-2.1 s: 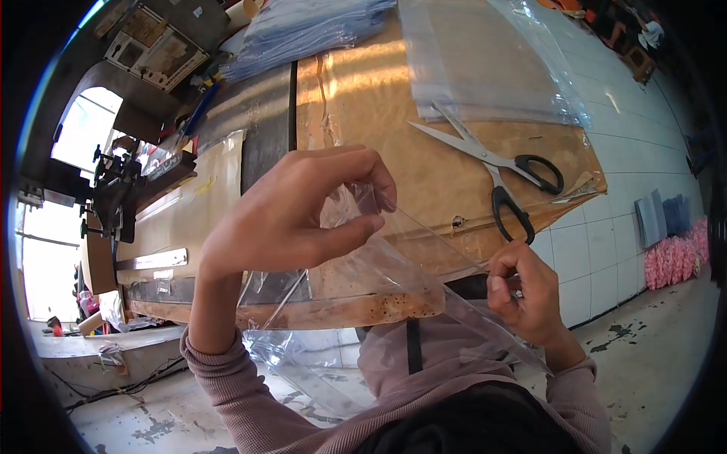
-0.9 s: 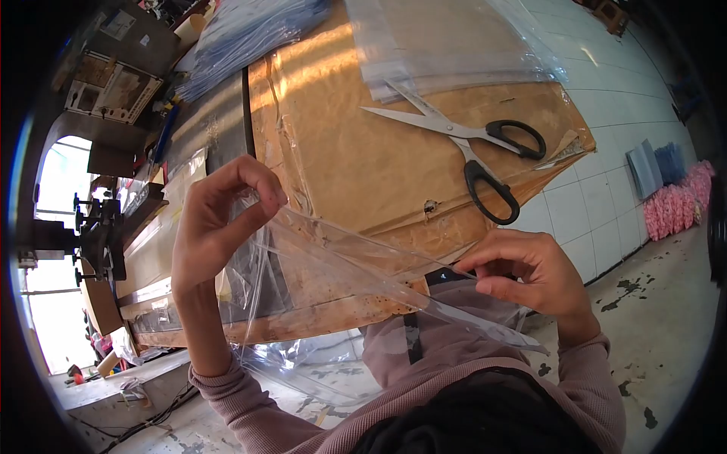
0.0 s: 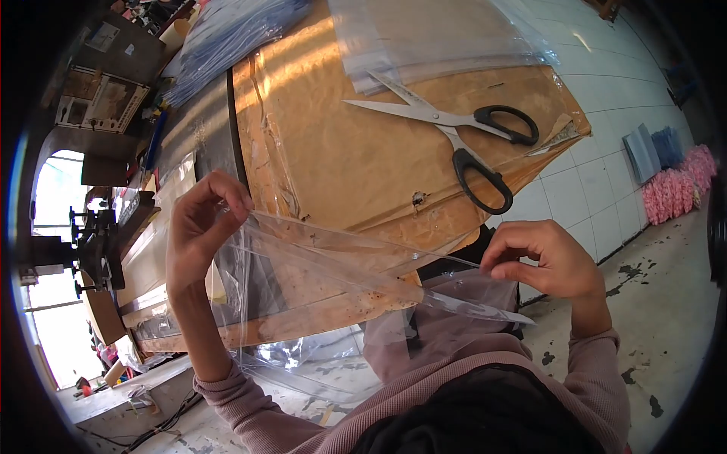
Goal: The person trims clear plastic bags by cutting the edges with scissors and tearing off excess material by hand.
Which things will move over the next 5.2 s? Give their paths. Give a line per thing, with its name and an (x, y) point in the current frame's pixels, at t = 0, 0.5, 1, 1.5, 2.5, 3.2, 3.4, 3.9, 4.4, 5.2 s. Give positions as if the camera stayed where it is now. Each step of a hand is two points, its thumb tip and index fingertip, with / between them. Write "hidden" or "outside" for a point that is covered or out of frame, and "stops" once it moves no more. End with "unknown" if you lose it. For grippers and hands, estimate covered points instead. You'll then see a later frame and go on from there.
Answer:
black-handled scissors: (444, 119) (444, 119) (444, 119) (449, 125) (480, 227) (477, 225) (476, 223) (465, 224) (454, 228) (453, 234)
clear plastic bag: (335, 295) (331, 294) (317, 289) (310, 285) (291, 259) (293, 259) (300, 260) (297, 258) (294, 259) (294, 264)
left hand: (245, 217)/(236, 214) (253, 217)/(249, 208) (366, 250)/(368, 235) (361, 227)/(362, 217) (342, 193)/(338, 177) (342, 190)/(337, 175) (337, 201)/(325, 190) (337, 198)/(316, 182) (338, 196)/(310, 169) (342, 201)/(303, 171)
right hand: (493, 281)/(490, 269) (487, 275)/(498, 263) (508, 225)/(512, 198) (493, 182)/(476, 112) (519, 302)/(508, 244) (510, 297)/(502, 237) (510, 295)/(502, 238) (489, 293)/(482, 234) (474, 304)/(470, 236) (470, 310)/(470, 243)

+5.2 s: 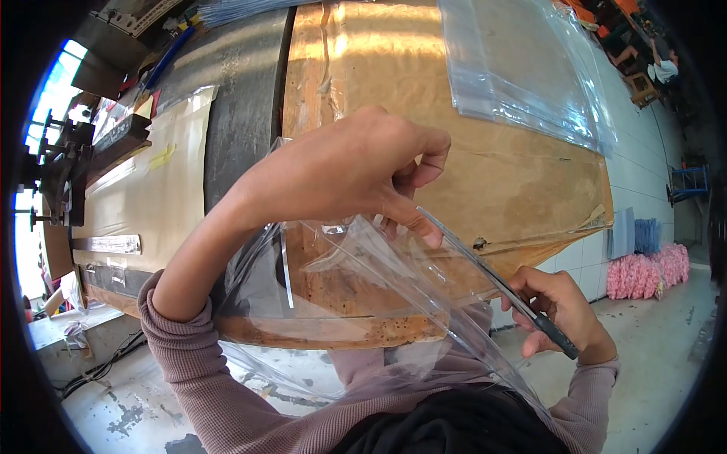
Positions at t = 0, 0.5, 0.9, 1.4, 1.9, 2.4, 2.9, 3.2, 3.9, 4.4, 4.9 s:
black-handled scissors: (509, 293) (506, 285) (507, 296) (506, 295) (507, 297) (507, 297) (505, 295) (504, 294) (528, 183) stops
clear plastic bag: (352, 289) (346, 289) (349, 293) (347, 293) (346, 296) (345, 296) (345, 297) (345, 298) (374, 311) (367, 320) (347, 291)
left hand: (431, 234)/(395, 180) (413, 239)/(378, 187) (419, 232)/(372, 194) (422, 235)/(374, 200) (422, 241)/(371, 200) (424, 243)/(377, 182) unknown
right hand: (508, 363)/(507, 298) (512, 361)/(509, 298) (508, 375)/(506, 302) (511, 379)/(507, 302) (509, 381)/(506, 305) (506, 377)/(507, 305) (505, 378)/(505, 304) (504, 373)/(510, 304) (541, 263)/(549, 216) (467, 289)/(485, 279) (442, 341)/(462, 333)

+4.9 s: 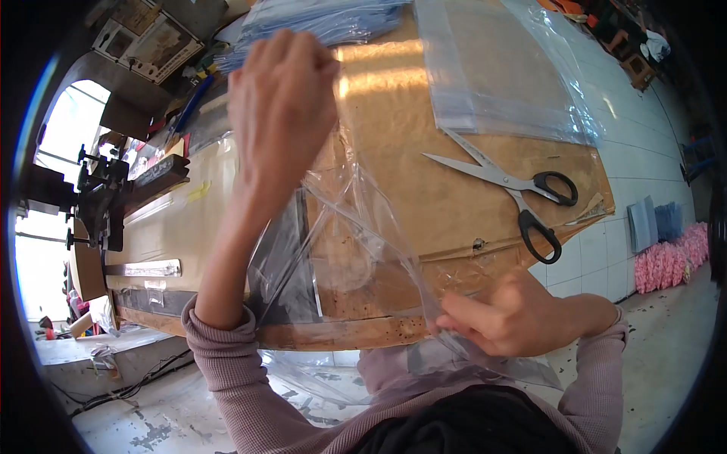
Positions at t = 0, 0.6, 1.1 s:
clear plastic bag: (363, 289) (378, 284) (384, 174)
left hand: (320, 68)/(314, 66) (145, 37)/(134, 43) (153, 266)/(155, 248)
right hand: (448, 329)/(465, 320) (496, 313)/(510, 307) (595, 204)/(580, 164)

